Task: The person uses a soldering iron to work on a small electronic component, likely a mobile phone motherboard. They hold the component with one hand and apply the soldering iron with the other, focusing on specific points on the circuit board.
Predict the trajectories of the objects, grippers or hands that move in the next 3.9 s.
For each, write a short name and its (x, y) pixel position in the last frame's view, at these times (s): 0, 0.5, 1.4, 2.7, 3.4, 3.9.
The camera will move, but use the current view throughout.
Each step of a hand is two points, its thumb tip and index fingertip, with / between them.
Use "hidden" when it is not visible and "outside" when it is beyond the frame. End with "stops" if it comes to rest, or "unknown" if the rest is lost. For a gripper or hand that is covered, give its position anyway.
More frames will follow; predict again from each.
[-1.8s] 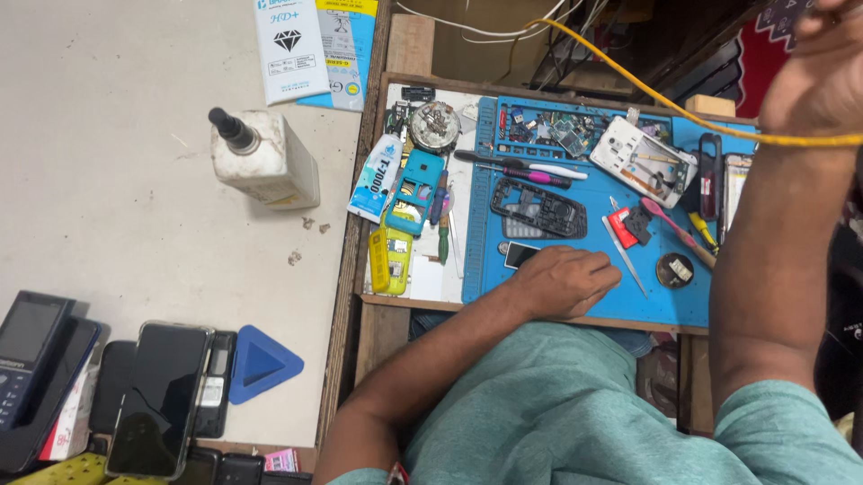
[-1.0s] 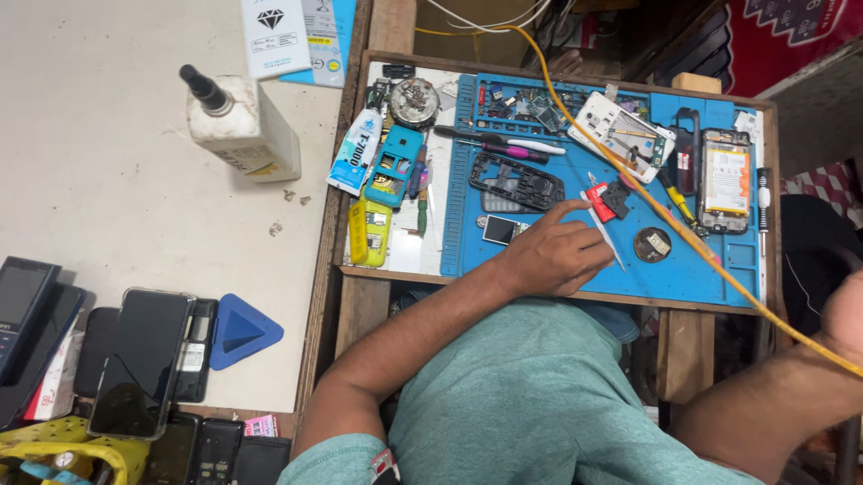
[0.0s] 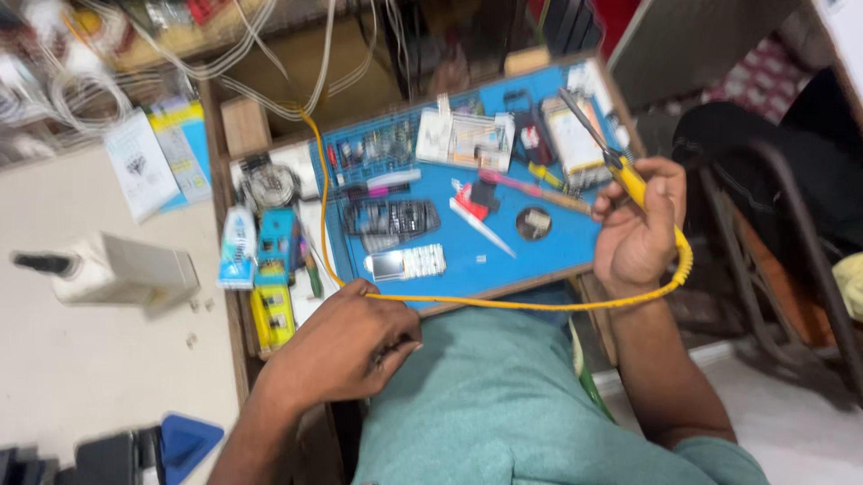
yellow soldering iron: (631, 182) (581, 226) (593, 228) (583, 224) (581, 239) (585, 270)
left hand: (403, 354)/(399, 350) (441, 283)/(435, 279) (505, 238)/(510, 231) (488, 241)/(488, 237) stops
right hand: (664, 181)/(644, 168) (600, 231)/(589, 211) (579, 247)/(585, 227) (577, 239)/(592, 215) (566, 250)/(583, 225) (575, 271)/(584, 255)

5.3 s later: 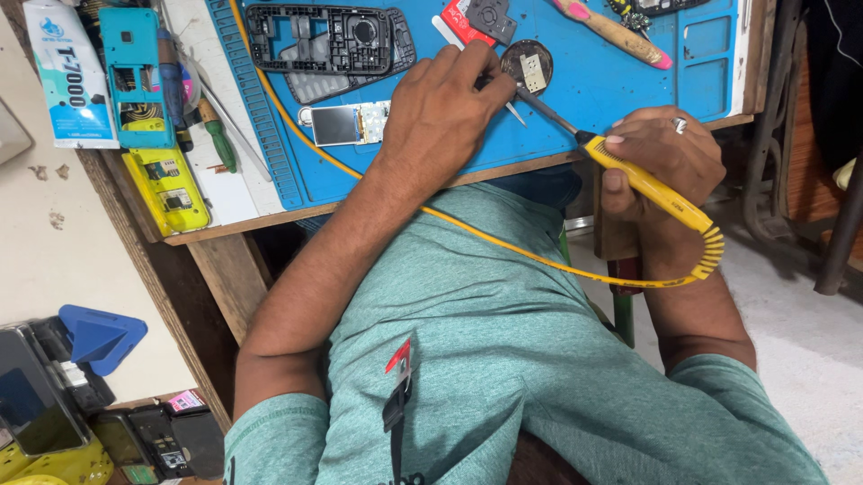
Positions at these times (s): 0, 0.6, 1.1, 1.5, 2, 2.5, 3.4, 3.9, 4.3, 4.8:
right hand: (599, 169)/(613, 142) (598, 166)/(612, 141) (603, 170)/(618, 144) (604, 167)/(618, 143) (618, 168)/(630, 136) (604, 163)/(615, 137) (611, 157)/(620, 131) stops

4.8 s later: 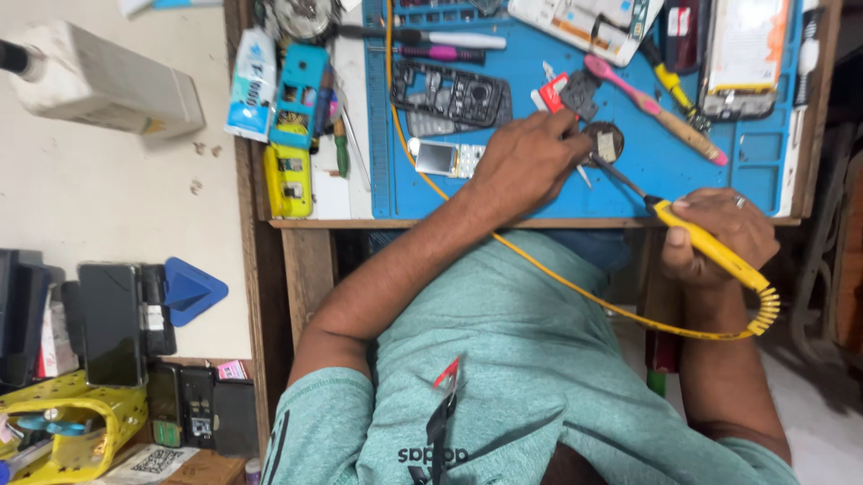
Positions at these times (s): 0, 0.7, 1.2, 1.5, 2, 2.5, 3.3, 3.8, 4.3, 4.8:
yellow soldering iron: (682, 225) (679, 220) (689, 220) (707, 222) (709, 219) (700, 225) (690, 223) stops
right hand: (673, 221)/(683, 204) (668, 218)/(681, 204) (674, 214)/(683, 199) (698, 221)/(707, 201) (699, 220)/(710, 201) (692, 226)/(699, 204) (681, 221)/(689, 206) stops

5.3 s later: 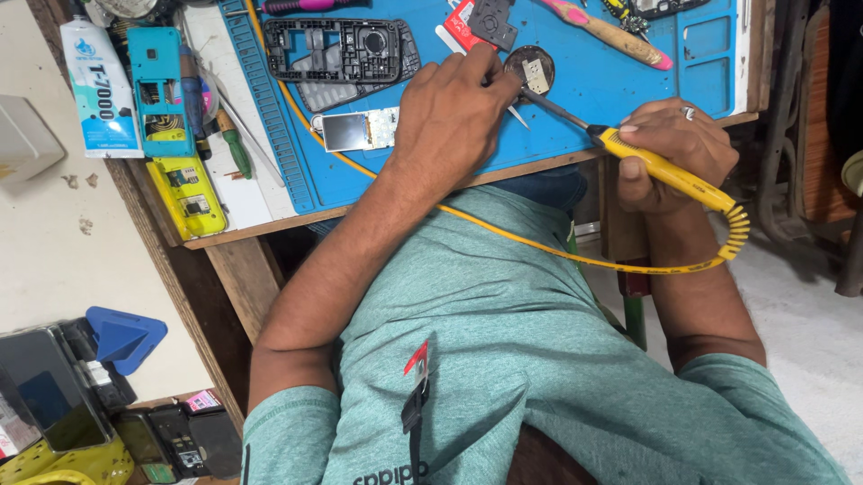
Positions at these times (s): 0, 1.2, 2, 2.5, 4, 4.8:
yellow soldering iron: (631, 154) (677, 139) (681, 128) (631, 131) (541, 86) (638, 77)
small round black speaker: hidden (460, 103) (431, 160) (385, 167) hidden hidden
left hand: (494, 99)/(507, 85) (502, 99)/(503, 91) (462, 182)/(451, 175) (427, 170)/(417, 164) (358, 157)/(351, 141) (465, 119)/(462, 107)
right hand: (621, 155)/(627, 129) (674, 159)/(683, 112) (678, 147)/(695, 95) (637, 156)/(644, 104) (500, 114)/(513, 108) (608, 124)/(614, 67)

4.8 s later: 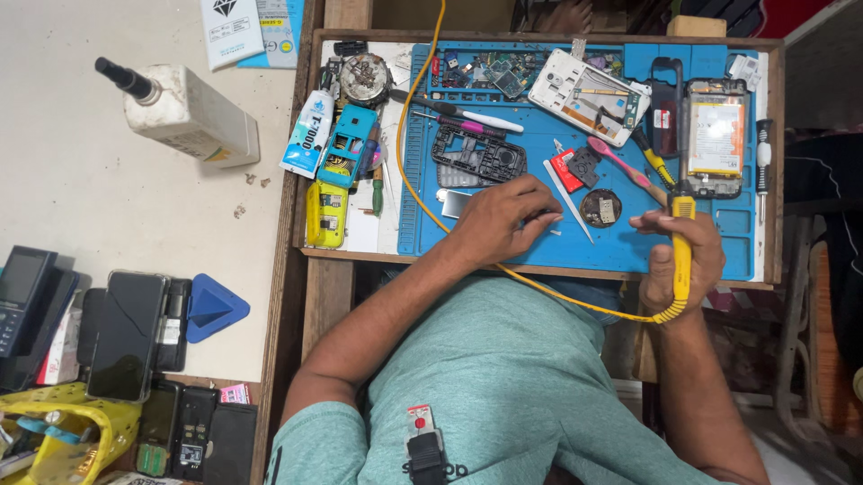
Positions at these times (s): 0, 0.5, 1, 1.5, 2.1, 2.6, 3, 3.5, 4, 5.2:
yellow soldering iron: (682, 226) (683, 223) (674, 224) (680, 224) (766, 217) (767, 253) (758, 267) (758, 271) (763, 239) (673, 223)
phone circuit board with screen and white keypad: (461, 205) (461, 205) (461, 205) (461, 205) (461, 205) (461, 205) (461, 205) (461, 205) (461, 205) (492, 215)
small round black speaker: hidden (517, 215) (452, 218) (389, 220) hidden hidden hidden hidden hidden hidden
left hand: (557, 222)/(556, 214) (548, 218)/(547, 209) (421, 188)/(419, 180) (417, 209)/(416, 199) (420, 236)/(419, 228) (427, 233)/(430, 220) (431, 244)/(430, 216) (425, 244)/(425, 228) (448, 250)/(440, 244) (485, 235)/(501, 197)
right hand: (659, 249)/(666, 218) (654, 232)/(664, 218) (640, 230)/(656, 217) (651, 230)/(666, 217) (739, 223)/(754, 212) (754, 234)/(749, 212) (746, 237)/(733, 213) (747, 235)/(729, 213) (745, 234)/(751, 211) (634, 240)/(651, 227)

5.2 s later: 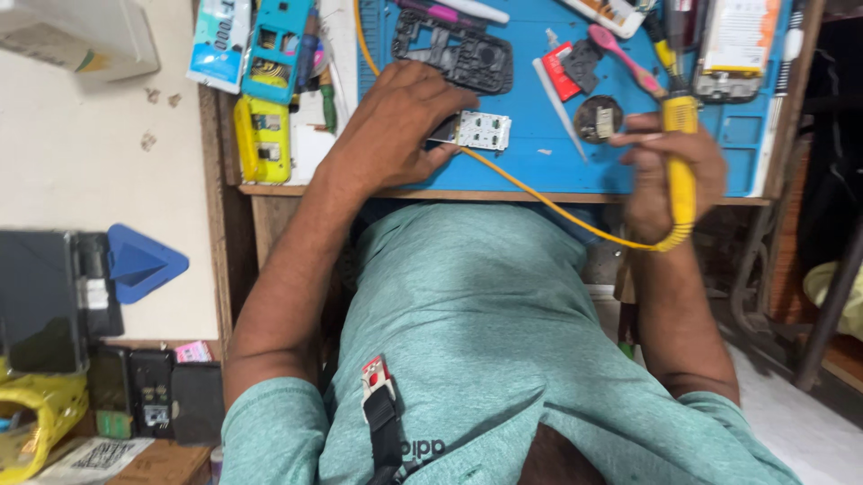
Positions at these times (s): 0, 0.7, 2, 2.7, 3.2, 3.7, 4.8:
yellow soldering iron: (680, 129) (628, 147) (636, 111) (601, 121) (594, 140) (606, 126) (608, 132)
phone circuit board with screen and white keypad: (461, 128) (521, 143) (537, 92) (509, 107) (508, 106) (519, 118) (526, 115)
left hand: (452, 152)/(470, 101) (500, 166)/(518, 106) (510, 79)/(544, 95) (500, 98)/(535, 88) (503, 102)/(535, 91) (510, 115)/(546, 98) (500, 104)/(545, 97)
right hand: (631, 153)/(652, 135) (564, 173)/(603, 157) (563, 125)/(607, 122) (540, 168)/(575, 137) (537, 157)/(564, 149) (548, 144)/(576, 139) (565, 156)/(582, 145)

